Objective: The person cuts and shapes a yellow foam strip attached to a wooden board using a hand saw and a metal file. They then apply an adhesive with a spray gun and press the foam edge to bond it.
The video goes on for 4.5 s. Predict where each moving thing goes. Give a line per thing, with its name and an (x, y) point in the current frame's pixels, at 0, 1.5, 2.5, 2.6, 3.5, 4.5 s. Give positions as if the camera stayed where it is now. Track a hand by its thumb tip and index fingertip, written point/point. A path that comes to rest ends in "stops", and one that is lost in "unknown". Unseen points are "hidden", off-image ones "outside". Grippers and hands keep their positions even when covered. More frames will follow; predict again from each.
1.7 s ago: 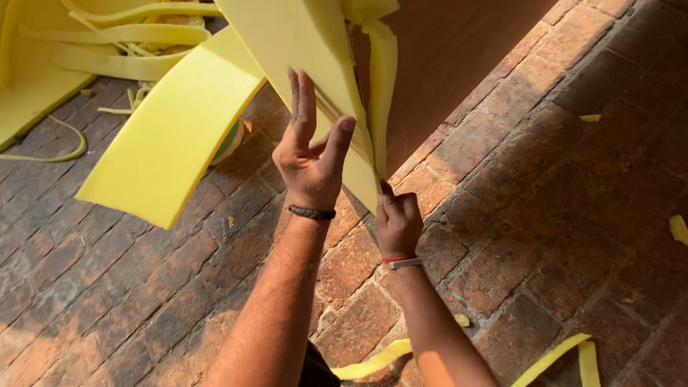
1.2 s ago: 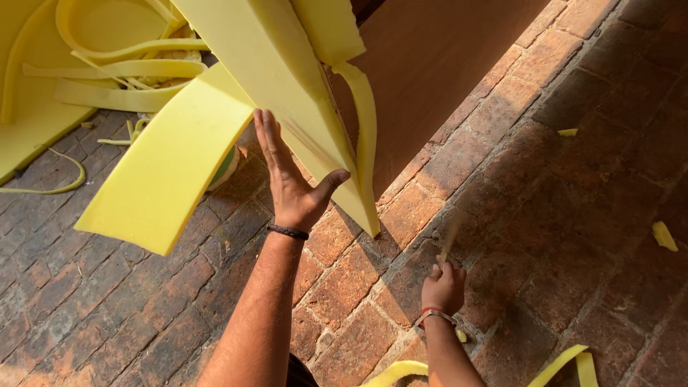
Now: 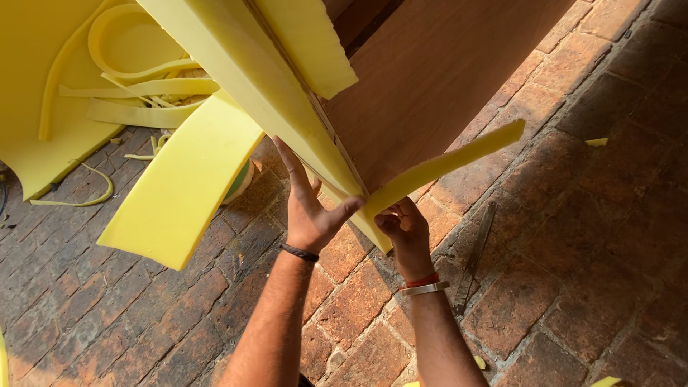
long metal saw blade: (476, 256) (457, 255) (430, 245) (437, 243) (438, 244) (407, 162)
short yellow foam strip: (445, 163) (529, 267) stops
left hand: (361, 200)/(272, 140) (383, 258)/(385, 252) (383, 242)/(361, 225) (382, 242)/(360, 221) (357, 218)/(332, 189) (363, 218)/(306, 164)
right hand: (377, 213)/(377, 196) (438, 302)/(457, 289) (416, 303)/(420, 300) (420, 305)/(423, 302) (420, 291)/(426, 287) (407, 238)/(406, 229)

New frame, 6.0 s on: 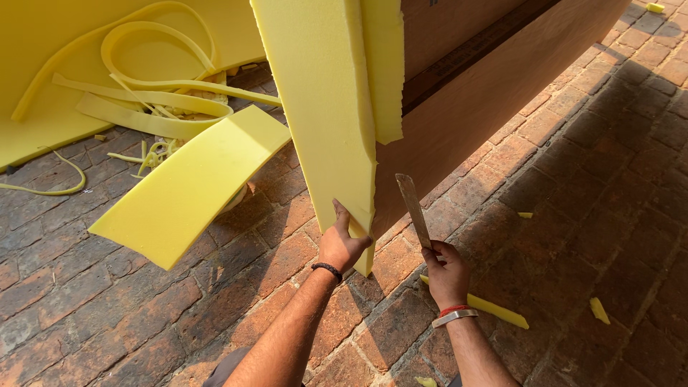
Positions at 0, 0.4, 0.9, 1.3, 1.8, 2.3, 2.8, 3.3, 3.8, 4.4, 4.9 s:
long metal saw blade: (415, 213) (442, 225) (433, 191) (437, 220) (448, 195) (415, 168) (394, 172) (379, 156) (371, 146) (363, 145) (364, 142)
left hand: (366, 239)/(329, 199) (367, 237)/(331, 199) (351, 204)/(326, 191) (391, 178)/(360, 169) (394, 198)/(373, 188) (369, 182)/(359, 165) (331, 174)/(293, 166) (335, 183)/(301, 166) (331, 165)/(296, 160) (332, 162)/(294, 157) (329, 161)/(298, 154)
right hand: (424, 250)/(425, 245) (428, 248)/(431, 247) (433, 247)/(433, 241) (496, 236)/(497, 226) (560, 183)/(548, 175) (504, 125)/(494, 118) (454, 131)/(453, 127) (436, 110)/(438, 109) (435, 101)/(433, 101) (429, 99)/(426, 100) (432, 95)/(428, 97)

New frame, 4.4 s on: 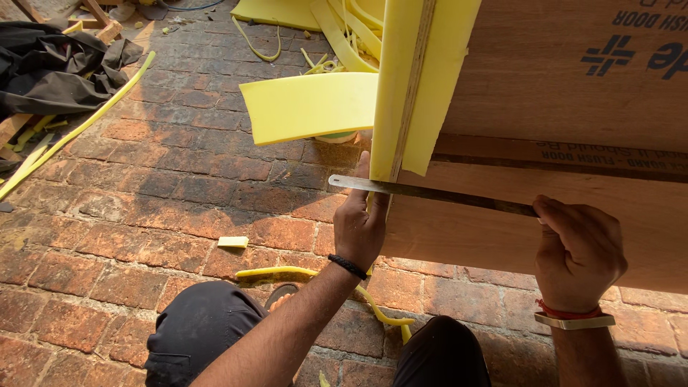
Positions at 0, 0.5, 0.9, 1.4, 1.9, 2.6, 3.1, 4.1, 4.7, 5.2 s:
long metal saw blade: (435, 195) (440, 193) (440, 190) (453, 197) (422, 190) (396, 179) (441, 176) (492, 191) (535, 275) (545, 318)
left hand: (384, 185)/(365, 155) (384, 182)/(370, 156) (382, 183)/(376, 165) (383, 185)/(368, 155) (381, 182)/(375, 161) (380, 186)/(381, 182) (379, 186)/(371, 170) (379, 188)/(371, 182) (379, 185)/(349, 120) (393, 176)/(372, 145)
right hand: (550, 210)/(540, 208) (558, 209)/(547, 207) (560, 208)/(549, 206) (564, 209)/(560, 213) (542, 210)/(525, 207) (518, 198)/(506, 196) (535, 192)/(525, 190) (605, 209)/(596, 212) (538, 335)/(539, 328) (532, 348)/(533, 345)

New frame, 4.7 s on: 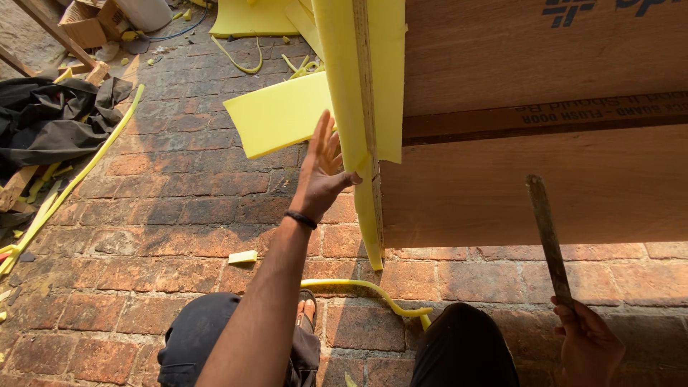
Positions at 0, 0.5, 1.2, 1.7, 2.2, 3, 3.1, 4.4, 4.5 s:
long metal saw blade: (549, 242) (567, 285) (539, 257) (500, 254) (491, 244) (493, 243) (489, 243) (371, 168) (384, 168)
long thick yellow foam strip: hidden (371, 162) (367, 213) (363, 177) (364, 178) (364, 179) (363, 175) (362, 180) (362, 182)
left hand: (362, 174)/(323, 113) (377, 162)/(352, 135) (347, 188)/(349, 143) (375, 168)/(354, 159) (374, 172)/(354, 161) (374, 171)/(351, 159) (370, 171)/(356, 158) (360, 183)/(350, 181) (360, 183)/(351, 181)
right hand: (561, 304)/(562, 297) (559, 319)/(560, 315) (560, 313)/(562, 306) (512, 313)/(513, 302) (496, 310)/(498, 299) (501, 308)/(501, 297) (497, 303)/(497, 292) (491, 162)/(478, 161) (500, 156)/(490, 158)

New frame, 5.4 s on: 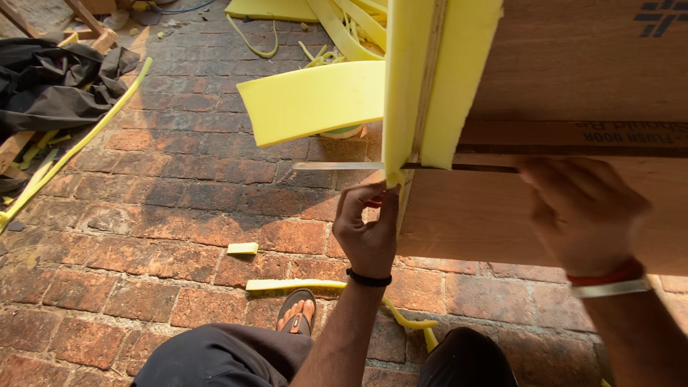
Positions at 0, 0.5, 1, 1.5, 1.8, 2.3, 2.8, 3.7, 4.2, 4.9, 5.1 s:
long metal saw blade: (411, 166) (414, 165) (408, 167) (417, 185) (400, 187) (433, 218) (413, 221) (402, 233) (393, 240) (399, 255) (419, 261)
long thick yellow foam strip: (396, 181) (394, 181) (396, 181) (397, 210) (393, 209) (387, 201) (383, 203) (355, 215) (373, 204) (322, 283) (326, 322)
left hand: (393, 190)/(386, 185) (392, 194)/(385, 190) (389, 192)/(383, 184) (390, 193)/(382, 185) (388, 200)/(370, 191) (391, 219)/(379, 221) (387, 222)/(376, 224) (369, 233)/(358, 233) (395, 253)/(374, 251) (382, 270)/(371, 270) (383, 280)/(373, 276)
right hand: (534, 163)/(520, 165) (542, 168)/(534, 167) (507, 197)/(501, 190) (502, 218)/(501, 210) (477, 221)/(478, 216) (487, 241)/(486, 236) (473, 243)/(469, 239) (459, 251)/(449, 244) (450, 256)/(441, 252) (456, 266)/(449, 263) (468, 271)/(458, 263)

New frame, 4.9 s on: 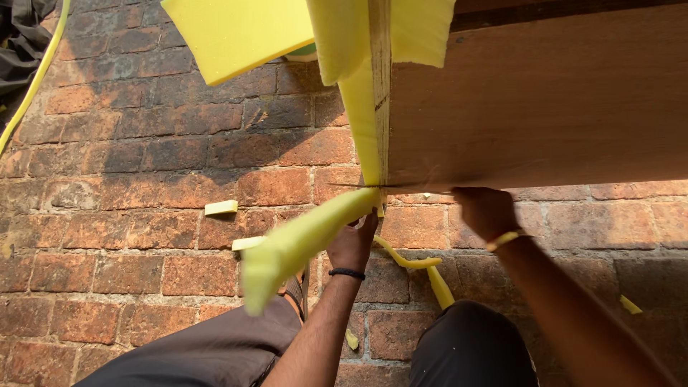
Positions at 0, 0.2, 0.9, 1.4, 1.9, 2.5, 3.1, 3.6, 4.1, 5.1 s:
long metal saw blade: (396, 188) (419, 192) (394, 200) (426, 207) (421, 209) (430, 210) (506, 141) outside outside outside
long thick yellow foam strip: (306, 234) (318, 275) (361, 302) (277, 281) (249, 247) (206, 242) (153, 174) stops
left hand: (377, 209)/(364, 210) (379, 220)/(367, 216) (384, 240)/(373, 233) (353, 245)/(341, 236) (338, 237)/(333, 235) (282, 227)/(268, 232) (346, 80)/(317, 7) outside (321, 47)/(322, 16) (374, 28)/(332, 21)
right hand: (462, 193)/(453, 190) (476, 196)/(465, 189) (448, 208)/(439, 196) (470, 210)/(464, 207) (473, 218)/(471, 218) (490, 216)/(480, 212) (489, 179)/(492, 164) (512, 7)/outside outside outside

